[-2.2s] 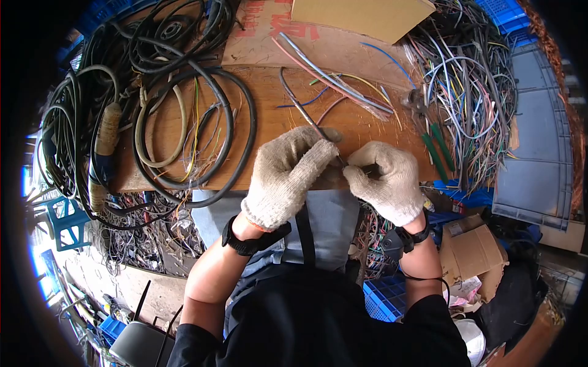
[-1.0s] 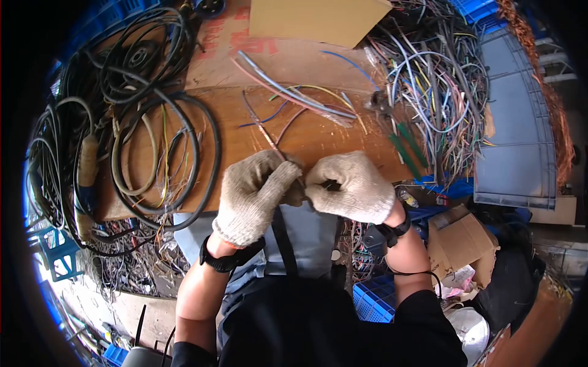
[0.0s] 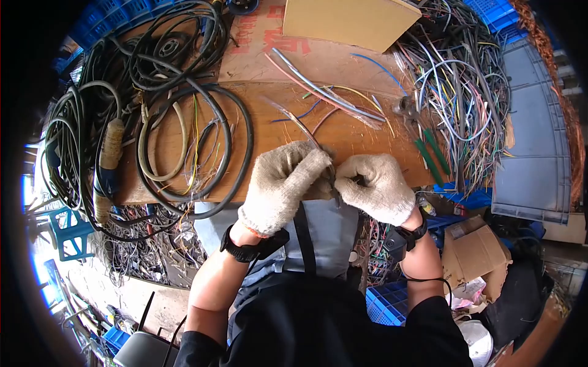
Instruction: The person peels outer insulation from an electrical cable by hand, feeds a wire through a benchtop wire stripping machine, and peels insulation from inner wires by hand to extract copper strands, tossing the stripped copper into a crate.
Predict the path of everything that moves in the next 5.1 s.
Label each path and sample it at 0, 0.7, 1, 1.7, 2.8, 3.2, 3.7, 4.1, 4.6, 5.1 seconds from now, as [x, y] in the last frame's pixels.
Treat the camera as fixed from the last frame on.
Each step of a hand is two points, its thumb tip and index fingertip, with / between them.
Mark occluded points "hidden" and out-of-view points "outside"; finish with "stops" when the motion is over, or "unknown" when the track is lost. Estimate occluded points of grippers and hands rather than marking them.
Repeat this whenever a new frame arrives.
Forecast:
left hand: [321, 155]/[329, 165] [335, 171]/[334, 176] [332, 170]/[330, 176] [329, 174]/[333, 177] [335, 177]/[336, 179] [337, 178]/[336, 183] [346, 185]/[344, 186] [337, 181]/[337, 183] [338, 184]/[336, 184] [333, 187]/[331, 193]
right hand: [337, 185]/[337, 183] [343, 180]/[345, 171] [346, 175]/[345, 172] [344, 182]/[346, 175] [347, 188]/[354, 178] [343, 189]/[354, 182] [343, 189]/[352, 182] [347, 187]/[352, 183] [346, 192]/[352, 186] [345, 195]/[355, 186]

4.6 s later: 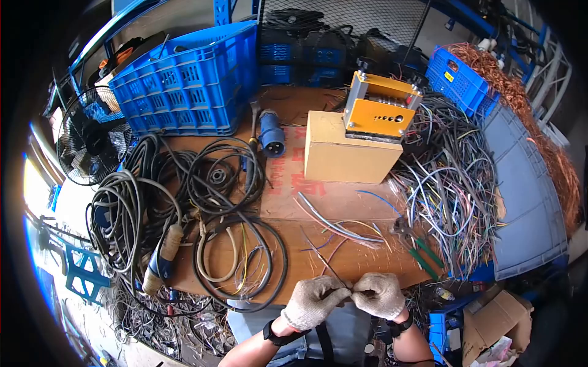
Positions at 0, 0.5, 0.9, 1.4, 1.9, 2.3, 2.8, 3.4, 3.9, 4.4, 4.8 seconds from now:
short dark insulated wire: [325, 262] [327, 262] [330, 259] [336, 259] [329, 253] [322, 258] [316, 260] [313, 262] [319, 259] [317, 259] [326, 253]

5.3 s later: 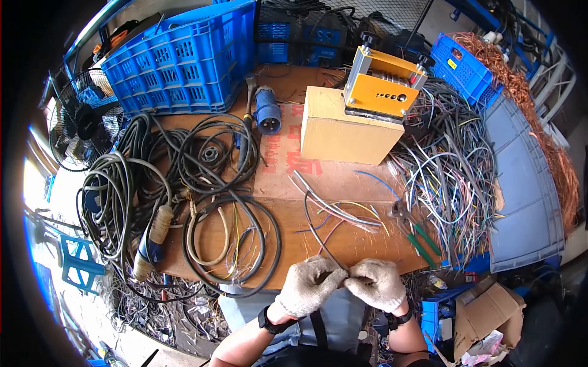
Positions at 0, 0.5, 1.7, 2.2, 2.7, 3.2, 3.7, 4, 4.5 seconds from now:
short dark insulated wire: [317, 238] [320, 236] [321, 236] [336, 240] [339, 238] [335, 239] [336, 240] [337, 240] [332, 241]

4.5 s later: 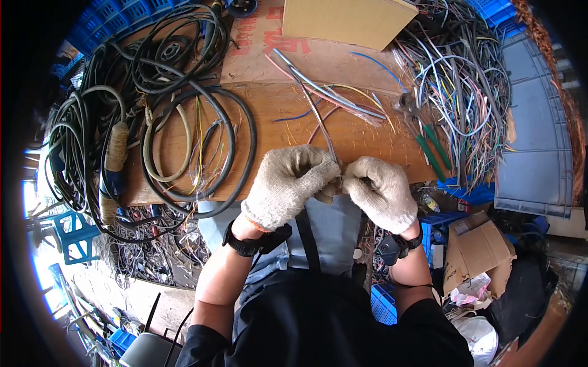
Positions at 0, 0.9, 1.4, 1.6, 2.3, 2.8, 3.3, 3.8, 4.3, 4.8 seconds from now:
short dark insulated wire: [323, 129] [323, 128] [320, 127] [321, 124] [327, 122] [306, 125] [302, 125] [304, 125] [320, 126] [305, 124]
left hand: [333, 166]/[335, 173] [333, 165]/[335, 171] [333, 165]/[335, 170] [330, 162]/[333, 158] [308, 148]/[321, 138] [332, 165]/[332, 168] [336, 168]/[333, 175] [336, 168]/[335, 175] [336, 169]/[338, 177] [331, 165]/[331, 169]
right hand: [347, 184]/[346, 181] [347, 185]/[349, 180] [347, 185]/[347, 180] [349, 179]/[351, 174] [352, 176]/[353, 171] [350, 178]/[351, 172] [352, 179]/[353, 174] [349, 182]/[352, 176] stops

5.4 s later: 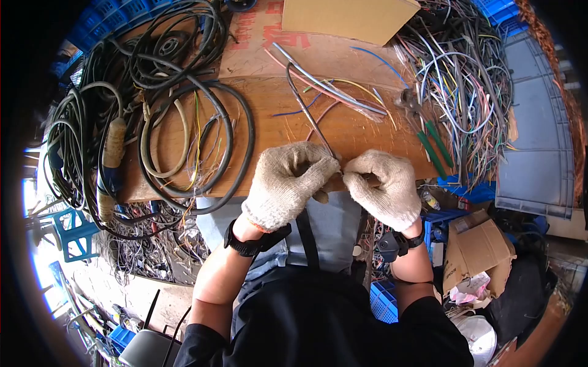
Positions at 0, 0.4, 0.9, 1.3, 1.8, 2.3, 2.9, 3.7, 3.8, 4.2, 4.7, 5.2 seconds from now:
short dark insulated wire: [311, 120] [315, 120] [309, 122] [311, 123] [309, 125] [315, 123] [315, 124] [322, 128] stops

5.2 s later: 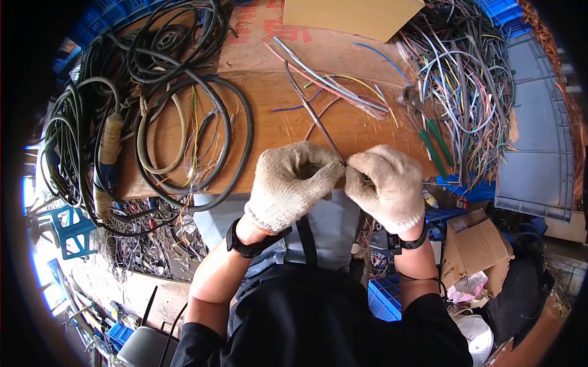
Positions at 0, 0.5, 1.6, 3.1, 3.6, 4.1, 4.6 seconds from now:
short dark insulated wire: [319, 124] [323, 124] [324, 126] [314, 123] [327, 116] [323, 122] [333, 121]
left hand: [336, 166]/[334, 169] [335, 169]/[331, 172] [332, 170]/[332, 174] [329, 159]/[329, 165] [333, 159]/[333, 163] [332, 161]/[331, 167] [332, 155]/[335, 160]
right hand: [348, 173]/[354, 165] [348, 178]/[351, 169] [345, 171]/[344, 173] [352, 167]/[349, 164] [344, 178]/[350, 169] [346, 181]/[347, 174] [348, 168]/[346, 173]

